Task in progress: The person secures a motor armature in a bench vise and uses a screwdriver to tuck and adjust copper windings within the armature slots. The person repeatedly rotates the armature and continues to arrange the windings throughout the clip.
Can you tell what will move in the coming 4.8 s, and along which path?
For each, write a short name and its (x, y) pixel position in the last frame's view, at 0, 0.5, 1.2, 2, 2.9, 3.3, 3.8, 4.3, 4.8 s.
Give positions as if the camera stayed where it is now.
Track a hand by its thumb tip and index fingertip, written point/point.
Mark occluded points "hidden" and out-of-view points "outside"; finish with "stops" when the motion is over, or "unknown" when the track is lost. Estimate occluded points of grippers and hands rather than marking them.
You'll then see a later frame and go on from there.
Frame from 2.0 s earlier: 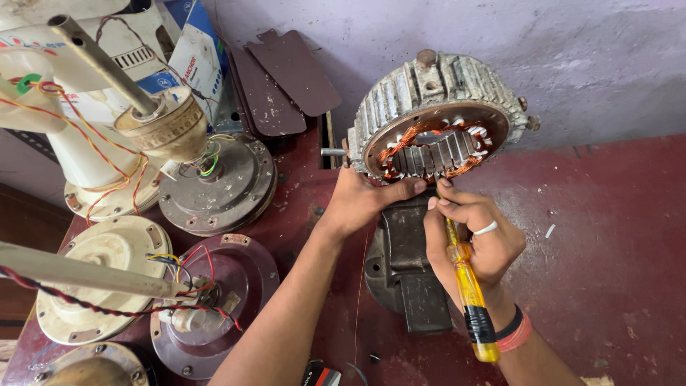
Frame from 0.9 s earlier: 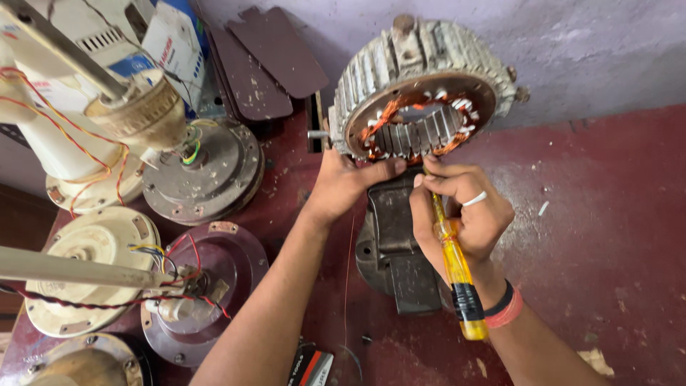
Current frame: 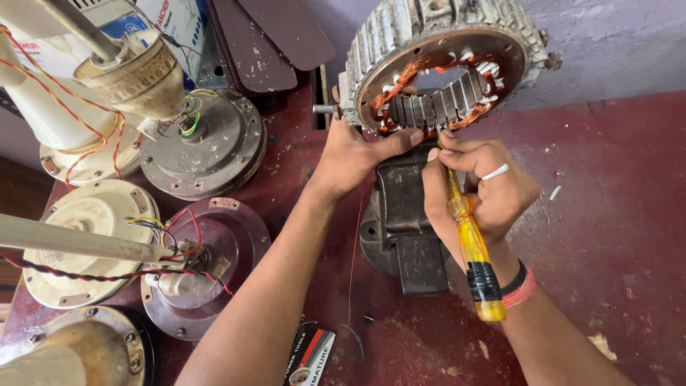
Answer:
yellow-handled screwdriver: (466, 223) (474, 228) (477, 243) (448, 232) (565, 225) (547, 223) (557, 216) (510, 242) (467, 228)
left hand: (419, 138)/(409, 95) (417, 139)/(401, 86) (410, 143)/(406, 98) (413, 148)/(406, 100) (418, 140)/(406, 88) (426, 139)/(417, 98) (431, 141)/(420, 100) (432, 141)/(424, 102) (426, 139)/(418, 94)
right hand: (435, 153)/(448, 162) (444, 157)/(458, 170) (425, 171)/(438, 177) (412, 160)/(422, 170) (476, 158)/(493, 167) (469, 164)/(485, 164) (478, 155)/(492, 158) (452, 172)/(468, 179) (437, 153)/(446, 161)

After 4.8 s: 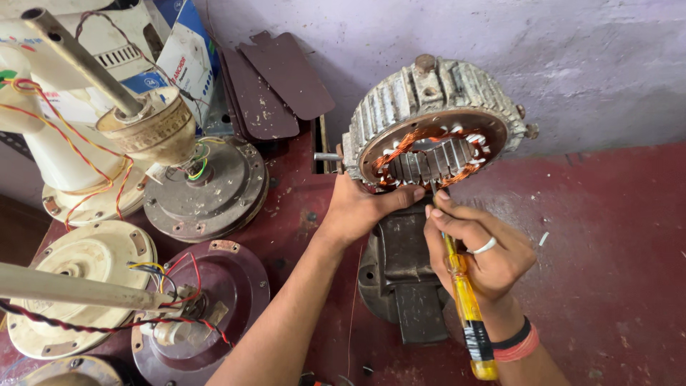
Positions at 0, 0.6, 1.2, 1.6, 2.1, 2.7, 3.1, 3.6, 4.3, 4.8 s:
yellow-handled screwdriver: (460, 278) (456, 270) (455, 265) (455, 303) (458, 273) (451, 263) (457, 270) (461, 278) (464, 287) (480, 285)
right hand: (429, 208)/(438, 216) (427, 206)/(436, 209) (427, 203)/(435, 204) (432, 231)/(440, 247) (427, 210)/(433, 210) (424, 204)/(433, 203) (429, 207)/(438, 209) (431, 211)/(438, 216) (434, 222)/(440, 224) (439, 225)/(446, 222)

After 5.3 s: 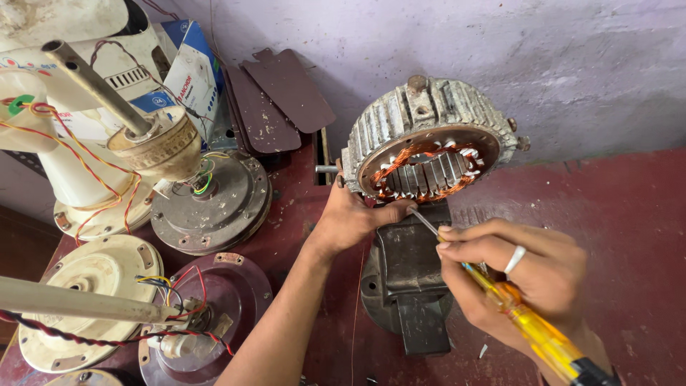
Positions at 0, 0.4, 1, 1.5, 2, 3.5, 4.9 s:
yellow-handled screwdriver: (514, 308) (490, 301) (462, 301) (530, 285) (519, 289) (556, 266) (585, 176)
right hand: (443, 248)/(451, 246) (425, 241)/(434, 237) (414, 233)/(426, 243) (454, 231)/(461, 232) (454, 236)/(462, 234) (466, 225)/(477, 236) (461, 184)/(451, 178)

